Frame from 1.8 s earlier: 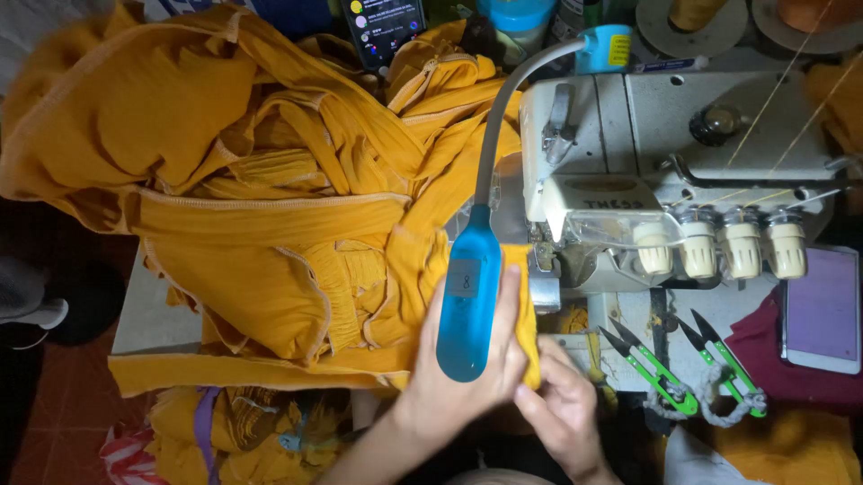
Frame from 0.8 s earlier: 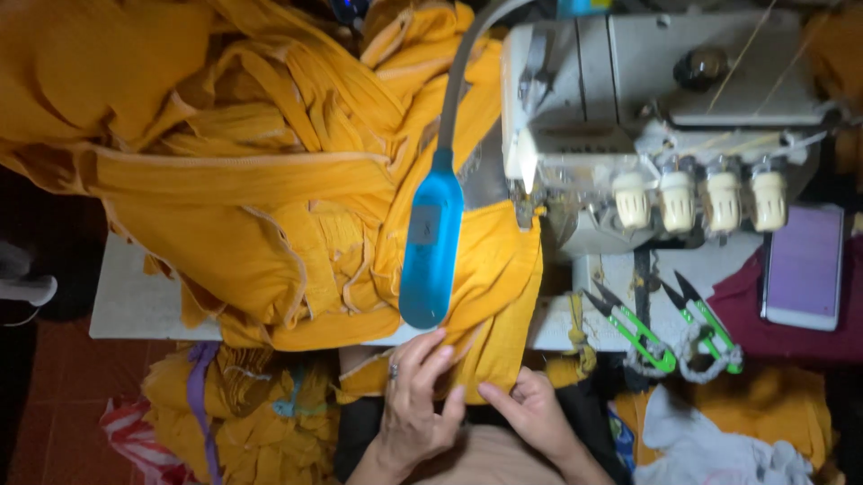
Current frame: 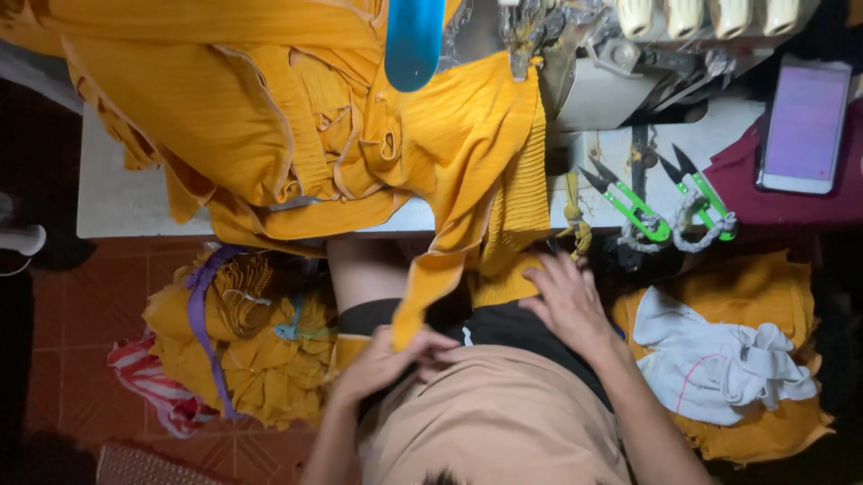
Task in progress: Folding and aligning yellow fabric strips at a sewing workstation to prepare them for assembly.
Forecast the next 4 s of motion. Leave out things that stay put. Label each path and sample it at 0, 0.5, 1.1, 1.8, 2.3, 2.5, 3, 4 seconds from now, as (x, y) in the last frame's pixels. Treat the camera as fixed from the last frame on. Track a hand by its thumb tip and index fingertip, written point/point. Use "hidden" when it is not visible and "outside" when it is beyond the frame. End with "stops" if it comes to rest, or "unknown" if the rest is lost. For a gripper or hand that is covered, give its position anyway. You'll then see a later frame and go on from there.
yellow ribbed garment with long ties: (469, 155) (477, 154) (471, 167) (463, 168) (471, 168) (466, 172) (462, 157) (474, 158)
left hand: (430, 336)/(452, 342) (500, 306)/(498, 305) (333, 270)/(338, 236) (300, 217)/(373, 159) (476, 370)/(444, 373) (463, 317)/(462, 325) (607, 373)/(616, 367) (577, 298)/(567, 261)
right hand: (521, 301)/(525, 275) (531, 336)/(529, 327) (808, 429)/(798, 409) (522, 375)/(503, 389) (641, 359)/(632, 368) (642, 334)/(633, 334) (701, 278)/(691, 276) (676, 329)/(688, 304)

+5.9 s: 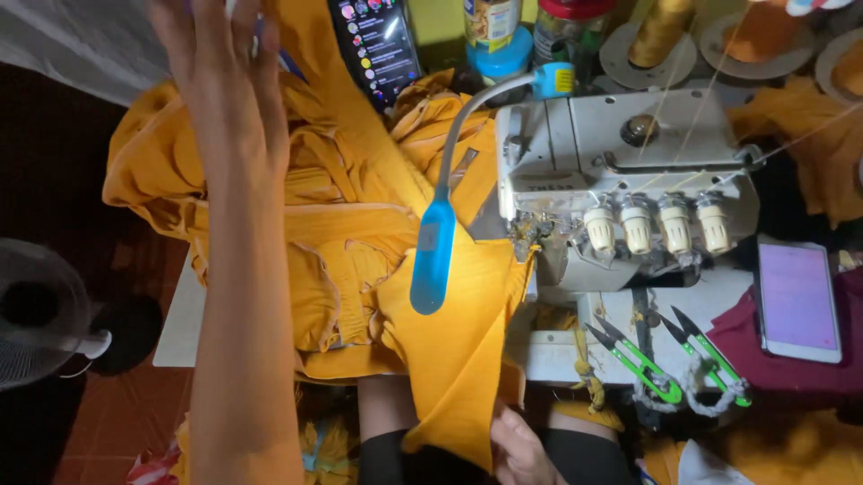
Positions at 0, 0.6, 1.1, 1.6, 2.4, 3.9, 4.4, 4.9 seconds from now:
yellow ribbed garment with long ties: (456, 317) (464, 308) (465, 316) (466, 320) (480, 320) (506, 365) (485, 339) (484, 308)
left hand: (225, 12)/outside (395, 346)/(399, 354) (421, 382)/(415, 355) (477, 429)/(457, 419) (363, 462)/(357, 444) (423, 448)/(496, 411) (442, 387)/(445, 351) (438, 314)/(433, 268)
right hand: (488, 407)/(465, 370) (509, 367)/(508, 349) (488, 379)/(507, 383) unknown

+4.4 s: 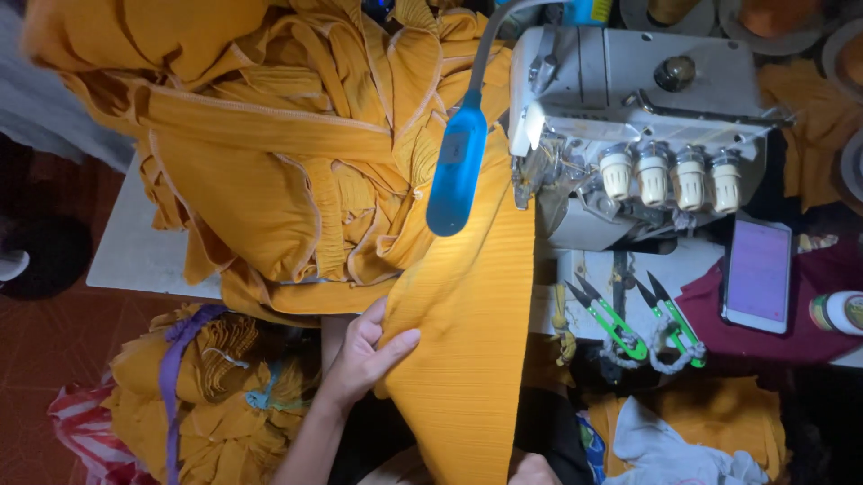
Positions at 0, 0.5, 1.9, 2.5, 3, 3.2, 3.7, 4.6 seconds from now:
yellow ribbed garment with long ties: (465, 290) (467, 259) (427, 129) (422, 138) (414, 163) (409, 193) (402, 220) (459, 263)
left hand: (416, 334)/(422, 299) (422, 257)/(421, 209) (497, 198)/(483, 163) (452, 177)/(451, 201) (453, 237)/(442, 244) (491, 268)/(495, 219) (496, 244)/(517, 202) (447, 344)/(462, 330)

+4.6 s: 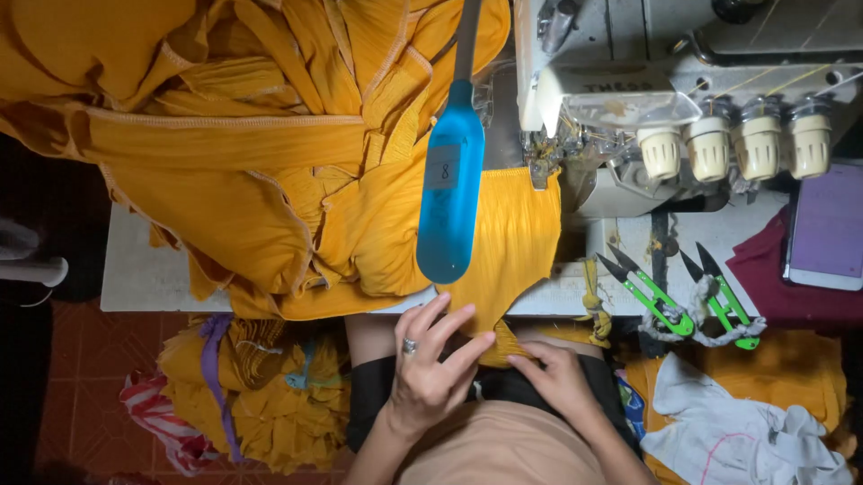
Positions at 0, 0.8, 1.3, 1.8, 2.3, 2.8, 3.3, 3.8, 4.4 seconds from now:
yellow ribbed garment with long ties: (479, 242) (477, 243) (475, 240) (478, 240) (462, 231) (416, 224) (422, 225) (420, 235) (491, 247)
left hand: (474, 350)/(490, 333) (573, 392)/(604, 389) (571, 358)/(573, 355) (572, 361)/(590, 353) (561, 272)/(553, 219) (482, 282)/(467, 286) (496, 320)/(479, 278) (475, 316)/(478, 317) (417, 188)/(436, 170)
right hand: (510, 359)/(506, 347) (591, 362)/(593, 324) (574, 359)/(571, 349) (593, 358)/(574, 350) (562, 318)/(553, 322) (505, 360)/(497, 364) (507, 329)/(498, 334) (523, 312)/(515, 310) (530, 303)/(525, 311)

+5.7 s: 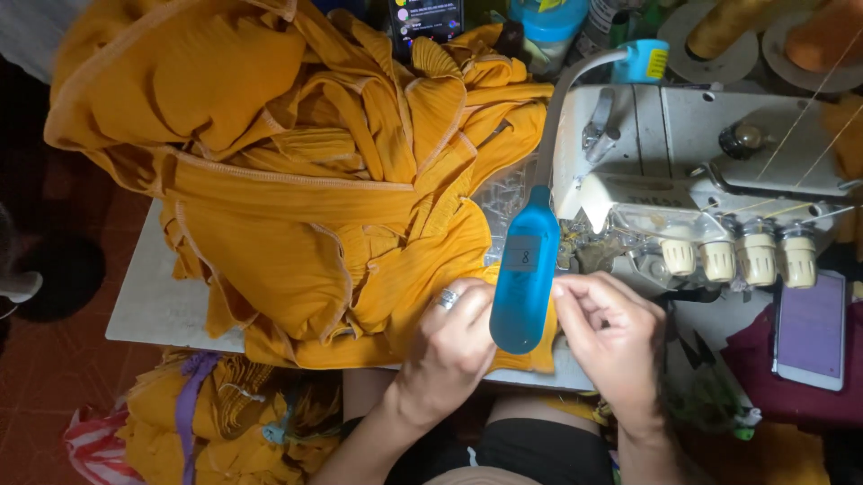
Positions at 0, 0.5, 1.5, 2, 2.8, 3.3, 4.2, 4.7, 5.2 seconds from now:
yellow ribbed garment with long ties: (438, 280) (437, 277) (435, 293) (452, 282) (507, 291) stops
left hand: (482, 302)/(503, 304) (501, 300)/(508, 326) (524, 273)/(523, 261) (552, 323)/(555, 289) (543, 305)/(569, 275) (525, 335)/(561, 312) (547, 359)/(564, 344) (567, 370)/(575, 359) (579, 358)/(563, 360)
right hand: (560, 287)/(550, 289) (555, 281)/(558, 291) (569, 309)/(548, 274) (564, 318)/(587, 281) (553, 344)/(529, 343) (600, 345)/(563, 333) (558, 378)/(556, 352) (561, 384)/(556, 360) (561, 384)/(559, 365)

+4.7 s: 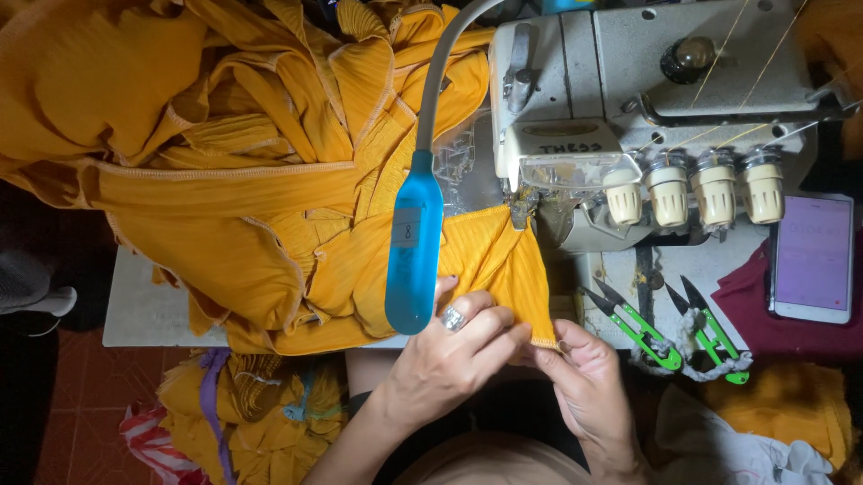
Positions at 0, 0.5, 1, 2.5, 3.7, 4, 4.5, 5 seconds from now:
yellow ribbed garment with long ties: (458, 263) (458, 262) (459, 261) (452, 291) (458, 281) (454, 282) (458, 275) (413, 259)
left hand: (515, 342)/(525, 330) (525, 329)/(511, 332) (523, 317)/(501, 326) (381, 291)/(393, 274) (509, 374)/(520, 345) (512, 375)/(521, 354) (514, 355)/(519, 331) (491, 321)/(505, 286)
right hand: (533, 351)/(528, 328) (533, 351)/(530, 333) (532, 334)/(533, 332) (522, 329)/(524, 332) (536, 338)/(520, 338) (540, 342)/(521, 348) (532, 343)/(524, 350) (528, 281)/(526, 298)

